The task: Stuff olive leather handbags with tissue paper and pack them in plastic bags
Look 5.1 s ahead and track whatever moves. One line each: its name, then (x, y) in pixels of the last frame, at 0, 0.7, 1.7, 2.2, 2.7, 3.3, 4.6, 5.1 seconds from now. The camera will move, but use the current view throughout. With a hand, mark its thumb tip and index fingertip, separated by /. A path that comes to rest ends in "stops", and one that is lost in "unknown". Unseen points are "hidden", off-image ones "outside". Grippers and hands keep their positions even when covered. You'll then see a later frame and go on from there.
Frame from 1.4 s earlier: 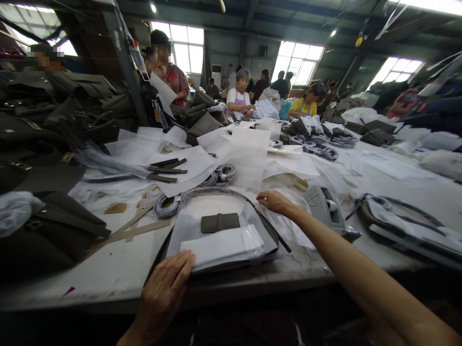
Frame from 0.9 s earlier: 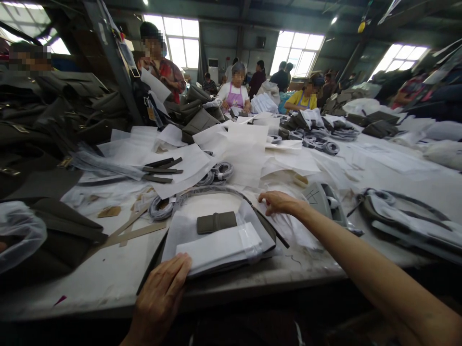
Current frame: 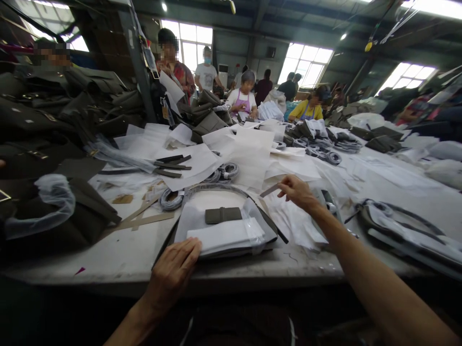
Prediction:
flat olive handbag bundle with white tissue: (224, 227) (224, 227) (224, 227) (224, 227) (224, 227) (224, 227) (225, 202) (221, 201)
brown cardboard strip: (270, 190) (211, 283) (293, 203) hidden hidden hidden hidden (265, 210)
translucent plastic strip: hidden hidden hidden hidden (284, 207) (300, 210) (221, 243) (225, 240)
left hand: (193, 256)/(203, 247) (204, 246)/(211, 235) (195, 242)/(202, 229) unknown
right hand: (277, 186)/(279, 187) (228, 301)/(218, 310) (302, 211)/(296, 210) (286, 211)/(285, 207) (289, 204)/(287, 209) (309, 196)/(306, 178) (238, 207)/(239, 207) (232, 250)/(230, 252)

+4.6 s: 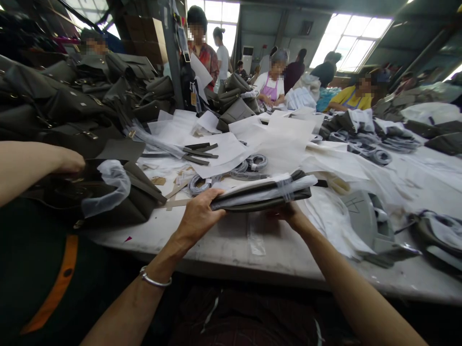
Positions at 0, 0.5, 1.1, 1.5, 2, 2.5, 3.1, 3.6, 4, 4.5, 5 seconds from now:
flat olive handbag bundle with white tissue: (260, 193) (260, 192) (252, 187) (256, 190) (278, 227) (267, 215) (267, 215) (270, 216) (267, 212) (255, 195) (254, 190)
translucent plastic strip: (256, 234) (258, 231) (254, 221) (252, 220) (240, 280) (239, 266) (239, 266) (239, 266) (239, 266) (239, 266) (250, 270)
left hand: (222, 208)/(226, 193) (221, 209)/(221, 194) (215, 212)/(211, 197) (218, 212)/(215, 198) (234, 246)/(247, 238) (236, 243)/(246, 235) (245, 235)/(254, 226) (241, 240)/(244, 222) (229, 229)/(237, 214) (216, 226)/(218, 208) (215, 223)/(216, 207)
right hand: (269, 200)/(268, 200) (263, 241)/(259, 243) (269, 176)/(267, 177) (254, 228)/(254, 227) (248, 290)/(247, 299) (256, 188)/(246, 178) (257, 188)/(257, 190) (249, 228)/(250, 234) (277, 251)/(273, 255) unknown

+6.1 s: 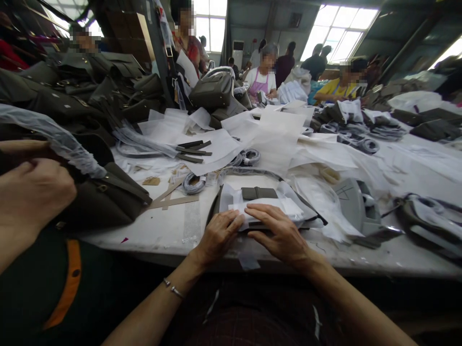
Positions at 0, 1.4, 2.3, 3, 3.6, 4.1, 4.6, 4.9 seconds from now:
translucent plastic strip: (248, 257) (243, 267) (241, 223) (235, 213) (240, 213) (245, 213) stops
piece of clear tape: hidden hidden hidden hidden hidden hidden (381, 218) (392, 215)
left hand: (237, 229)/(244, 218) (239, 235)/(248, 229) (240, 225)/(239, 235) (250, 234)/(253, 222) (252, 234)/(253, 221) (242, 233)/(249, 222) (248, 233)/(251, 221) (251, 234)/(252, 221)
right hand: (252, 233)/(246, 220) (253, 273)/(241, 278) (241, 216)/(241, 220) (238, 210)/(241, 210) (226, 202)/(227, 190) (369, 206)/(364, 210) (384, 211)/(387, 223) (398, 210)/(394, 217)

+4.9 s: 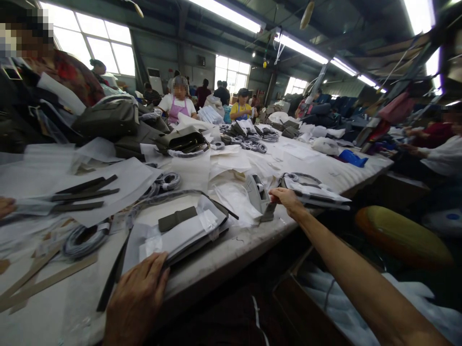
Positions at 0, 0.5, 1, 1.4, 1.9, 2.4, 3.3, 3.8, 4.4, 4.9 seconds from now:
flat olive handbag bundle with white tissue: (178, 234) (178, 234) (178, 234) (178, 234) (178, 234) (178, 234) (187, 247) (191, 250) stops
coiled strap wrapped in plastic: (87, 237) (87, 237) (87, 237) (87, 237) (87, 237) (87, 237) (104, 233) (155, 210) (169, 228) (181, 215)
piece of clear tape: (269, 195) (276, 226) (151, 257) (152, 254) hidden hidden hidden hidden hidden hidden
left hand: (164, 269)/(166, 253) (160, 270)/(167, 254) (160, 276)/(168, 256) (160, 276)/(167, 255) (158, 276)/(166, 256) (160, 275)/(166, 261) (104, 229)/(106, 239) (144, 205)/(147, 206) (129, 228)/(132, 224) (100, 216)/(107, 210)
right hand: (269, 191)/(270, 196) (274, 221)/(277, 227) (154, 255)/(166, 256) (157, 258)/(155, 247) (157, 242)/(154, 228) (153, 241)/(155, 231) (161, 235)/(163, 240) (177, 204)/(176, 202) (169, 220)/(167, 215) (183, 207)/(185, 206)

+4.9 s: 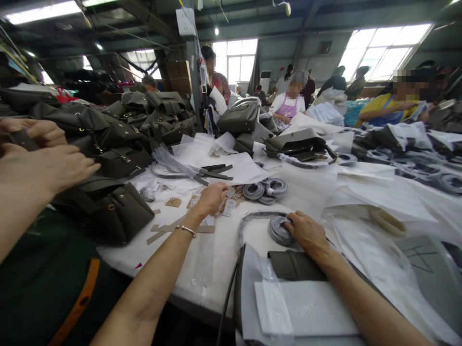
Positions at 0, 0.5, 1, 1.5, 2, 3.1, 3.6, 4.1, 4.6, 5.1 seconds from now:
coiled strap wrapped in plastic: (283, 230) (282, 230) (283, 232) hidden hidden (286, 228) (282, 232) (268, 224) (268, 219) (272, 222)
short cardboard strip: hidden hidden hidden hidden hidden (301, 213) (292, 219) (286, 219) (283, 227) (279, 226)
small white paper label: hidden hidden (205, 220) (235, 248) (242, 248) (304, 191) (285, 217) (272, 214) (272, 209) (271, 211)
right hand: (286, 221)/(287, 220) (286, 222)/(287, 221) (285, 221)/(285, 213) (239, 238)/(232, 232) (249, 245)/(248, 253) (303, 194)/(304, 191) (291, 226)/(286, 224) (280, 223)/(280, 225) (283, 221)/(278, 224) (280, 218)/(278, 220)

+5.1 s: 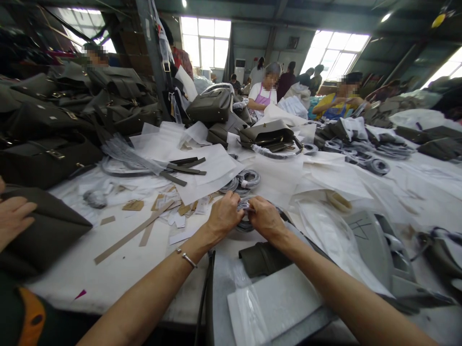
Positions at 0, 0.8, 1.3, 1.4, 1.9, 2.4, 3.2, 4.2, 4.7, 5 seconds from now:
coiled strap wrapped in plastic: (245, 216) (239, 225) (239, 226) (238, 227) (236, 227) (231, 223) (233, 227) (230, 229) (230, 226) hidden
short cardboard strip: (252, 220) (246, 219) (246, 225) (246, 228) (245, 231) hidden hidden hidden hidden hidden
small white paper label: (245, 205) (238, 204) (234, 205) (233, 205) (233, 206) (233, 206) (228, 207) (233, 215) (233, 210) hidden
left hand: (238, 209)/(240, 203) (227, 211)/(237, 208) (231, 204)/(229, 212) unknown
right hand: (253, 211)/(251, 214) (251, 216)/(238, 199) (244, 212)/(239, 211) (243, 213)/(238, 210) (244, 213)/(235, 213) (239, 218)/(233, 219) (238, 216)/(237, 207) (239, 218)/(232, 217) (256, 233)/(247, 214) outside

